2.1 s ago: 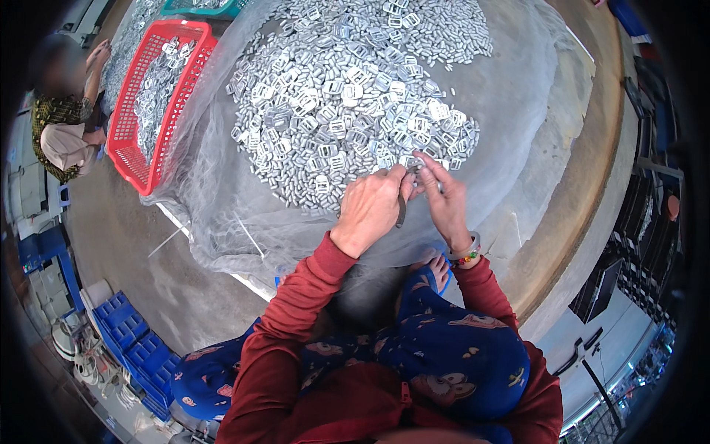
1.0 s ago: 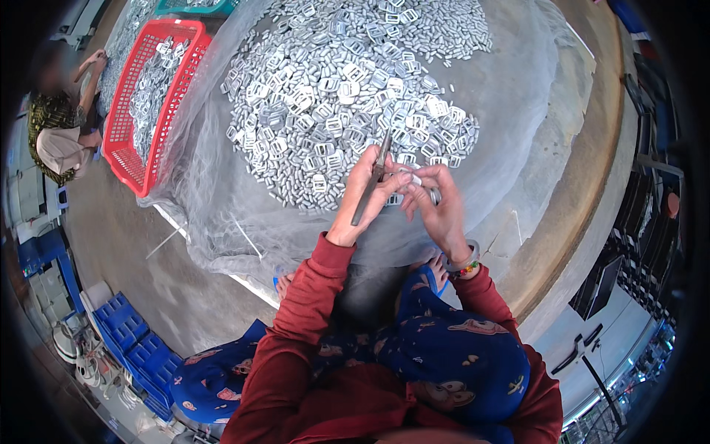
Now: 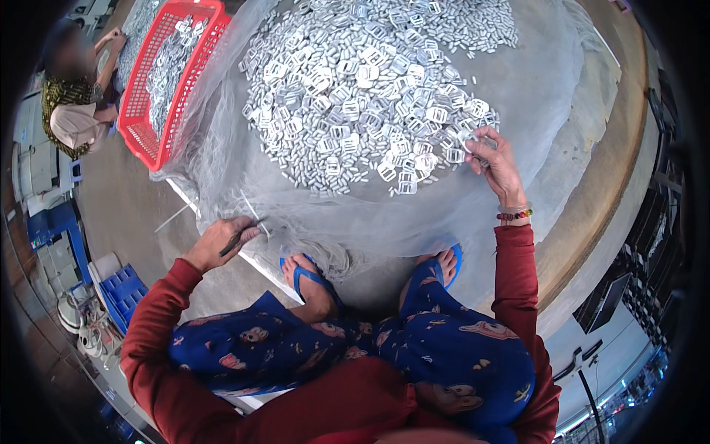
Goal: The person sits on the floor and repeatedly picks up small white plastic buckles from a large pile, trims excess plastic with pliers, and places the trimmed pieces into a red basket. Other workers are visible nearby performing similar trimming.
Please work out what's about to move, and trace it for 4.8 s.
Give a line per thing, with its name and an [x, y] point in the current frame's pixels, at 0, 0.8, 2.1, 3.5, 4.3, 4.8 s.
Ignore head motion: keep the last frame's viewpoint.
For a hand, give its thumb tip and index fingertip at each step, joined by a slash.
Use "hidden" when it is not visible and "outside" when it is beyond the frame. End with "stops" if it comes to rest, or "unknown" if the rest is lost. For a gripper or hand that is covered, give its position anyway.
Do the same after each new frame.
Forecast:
dark metal pliers: [243, 231] [248, 198] stops
handful of white buckles: hidden hidden [378, 162] [420, 167] [263, 196] [156, 145]
handful of white buckles: hidden [428, 162] [444, 163] [452, 180] [383, 121] [165, 30]
left hand: [257, 233]/[251, 227] [393, 162]/[403, 148] [388, 165]/[382, 155] [418, 173]/[423, 160] [278, 172]/[286, 186] [159, 149]/[157, 141]
right hand: [469, 145]/[469, 138] [430, 165]/[437, 144] [445, 167]/[446, 155] [446, 169]/[442, 161] [383, 101]/[378, 90] [144, 26]/[148, 21]

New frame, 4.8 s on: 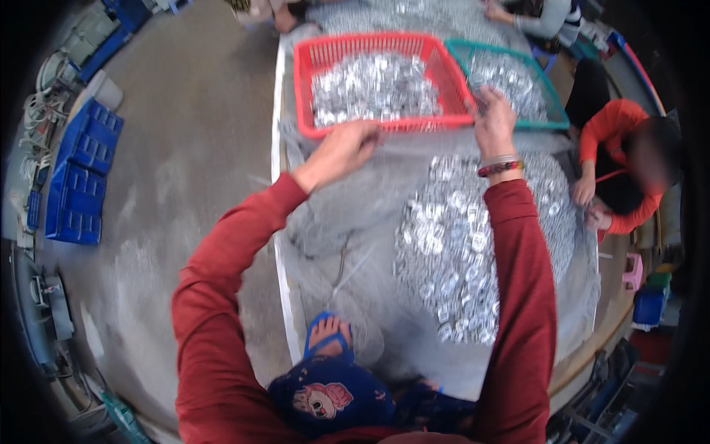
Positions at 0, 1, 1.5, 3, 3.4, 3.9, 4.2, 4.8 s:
dark metal pliers: [347, 240] [392, 252] [538, 211] [492, 341] [489, 341] [483, 344] [493, 343] [493, 347]
white slotted buckle: hidden [538, 300] [525, 319] [505, 331] [500, 330] [495, 331] [506, 331] [508, 329]
left hand: [369, 146]/[371, 137] [376, 250]/[404, 239] [526, 215]/[534, 205] [493, 337]/[492, 331] [492, 337]/[488, 332] [484, 334]/[482, 326] [496, 338]/[493, 332] [496, 338]/[491, 333]
right hand: [484, 84]/[482, 81] [541, 309]/[542, 297] [523, 324]/[525, 315] [509, 336]/[508, 324] [506, 334]/[504, 323] [503, 334]/[498, 322] [506, 335]/[510, 324] [510, 334]/[512, 325]

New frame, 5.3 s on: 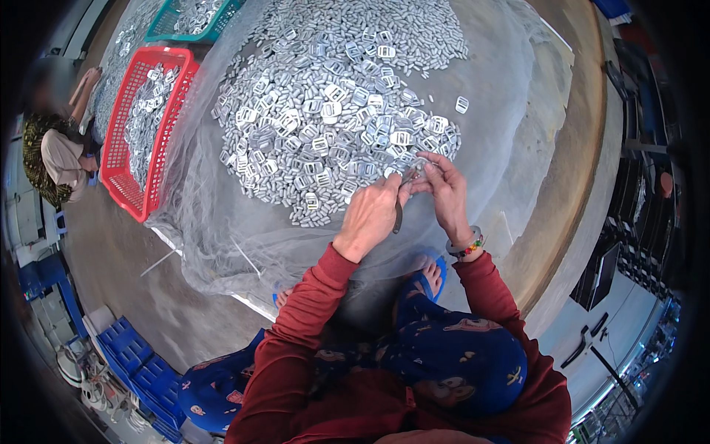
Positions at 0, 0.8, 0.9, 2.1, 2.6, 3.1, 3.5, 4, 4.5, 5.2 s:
dark metal pliers: [398, 201] [379, 203] [381, 202] [387, 194] [385, 189] [394, 190] [392, 190] [397, 182] [421, 192] [376, 189]
white slotted buckle: [461, 104] [462, 106] [461, 106] [420, 148] [422, 142] [419, 144] [415, 147] [415, 155] [418, 149] [421, 163]
left hand: [404, 190]/[394, 191] [393, 188]/[381, 192] [393, 188]/[382, 193] [396, 181]/[399, 162] [397, 175]/[394, 158] [398, 178]/[398, 163] [401, 176]/[399, 160] [407, 176]/[404, 170] [408, 179]/[403, 174] [390, 184]/[384, 183]
right hand: [429, 163]/[419, 154] [461, 109]/[473, 107] [457, 109]/[472, 104] [421, 153]/[408, 149] [428, 138]/[418, 126] [420, 152]/[416, 133] [423, 151]/[412, 138] [418, 158]/[413, 145] [428, 147]/[419, 141] [429, 160]/[415, 155]

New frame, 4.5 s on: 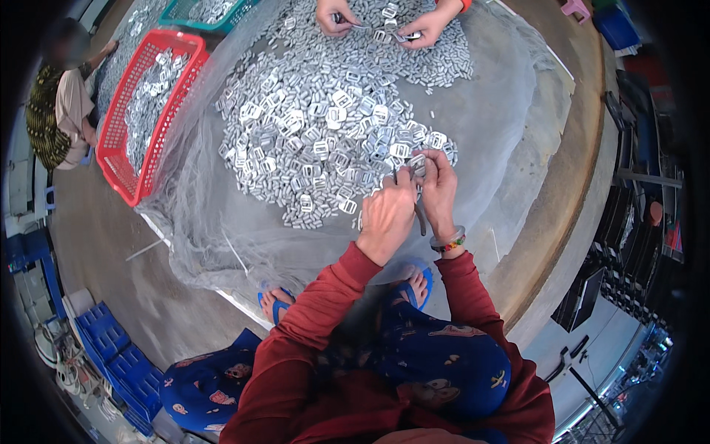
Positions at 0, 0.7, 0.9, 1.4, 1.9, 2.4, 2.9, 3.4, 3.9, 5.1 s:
dark metal pliers: [416, 203] [372, 196] [369, 189] [379, 184] [396, 189] [392, 192] [367, 174] [385, 185] [395, 194] [245, 275]
white slotted buckle: [416, 162] [417, 176] [416, 178] [412, 182] [428, 174] [409, 169] [400, 174] [408, 167] [411, 167] hidden
left hand: [405, 190]/[400, 185] [386, 193]/[381, 192] [377, 184]/[376, 173] [398, 181]/[391, 164] [416, 181]/[407, 169] [411, 167]/[401, 161] [387, 158]/[378, 147] [403, 173]/[393, 156] [414, 175]/[401, 152] [258, 277]/[242, 260]
right hand: [426, 161]/[418, 154] [426, 174]/[412, 167] [405, 183]/[397, 176] [417, 180]/[411, 176] [428, 176]/[434, 167] [423, 160]/[416, 157] [407, 170]/[401, 166] [414, 168]/[414, 162] [420, 160]/[414, 157] [385, 164]/[400, 146]

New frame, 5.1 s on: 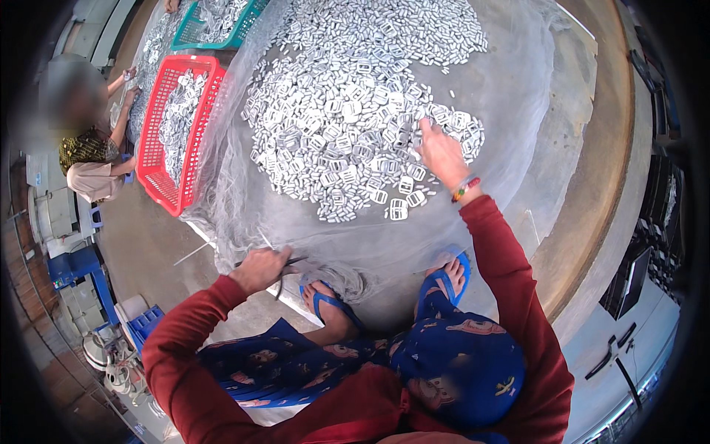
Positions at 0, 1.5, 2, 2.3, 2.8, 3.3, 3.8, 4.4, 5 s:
dark metal pliers: [282, 270] [277, 245] [277, 245] [277, 245] [277, 245] [277, 245] [277, 245] [277, 245] [289, 247]
handful of white buckles: hidden [383, 170] [386, 180] [392, 182] [388, 188] [374, 177] [411, 181] [177, 204] hidden
handful of white buckles: hidden hidden [414, 179] [442, 185] [433, 180] [418, 184] [437, 192] [334, 158] [157, 94]
left hand: [296, 271]/[281, 256] [387, 177]/[388, 168] [381, 176]/[393, 163] [384, 176]/[392, 164] [398, 200]/[385, 192] [387, 177]/[384, 174] [413, 193]/[413, 182] [180, 181]/[190, 181] [289, 244]/[287, 232]
right hand: [412, 150]/[425, 131] [437, 195]/[439, 177] [411, 189]/[416, 177] [437, 178]/[436, 174] [423, 183]/[428, 178] [402, 190]/[402, 184] [439, 165]/[425, 165] [319, 153]/[315, 143] [154, 97]/[155, 92]

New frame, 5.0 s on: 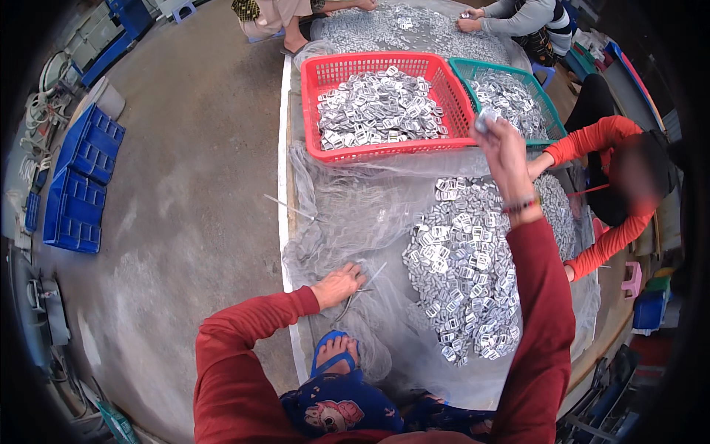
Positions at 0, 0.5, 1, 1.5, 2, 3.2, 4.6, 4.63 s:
dark metal pliers: [353, 293] [330, 295] [298, 296] [409, 287] [402, 291] [390, 302] [397, 296] [398, 296]
white slotted buckle: hidden [442, 258] [448, 272] [445, 269] [431, 274] [413, 282] stops
left hand: [349, 289]/[360, 280] [348, 292]/[355, 285] [273, 317]/[275, 309] [419, 290]/[420, 284] [412, 286]/[407, 280] [399, 295]/[392, 291] stops
right hand: [487, 119]/[485, 113] [447, 259]/[443, 254] [450, 278]/[450, 265] [446, 273]/[443, 262] [433, 279]/[428, 268] [420, 282]/[420, 277] [417, 288]/[415, 285] [418, 287]/[415, 284]

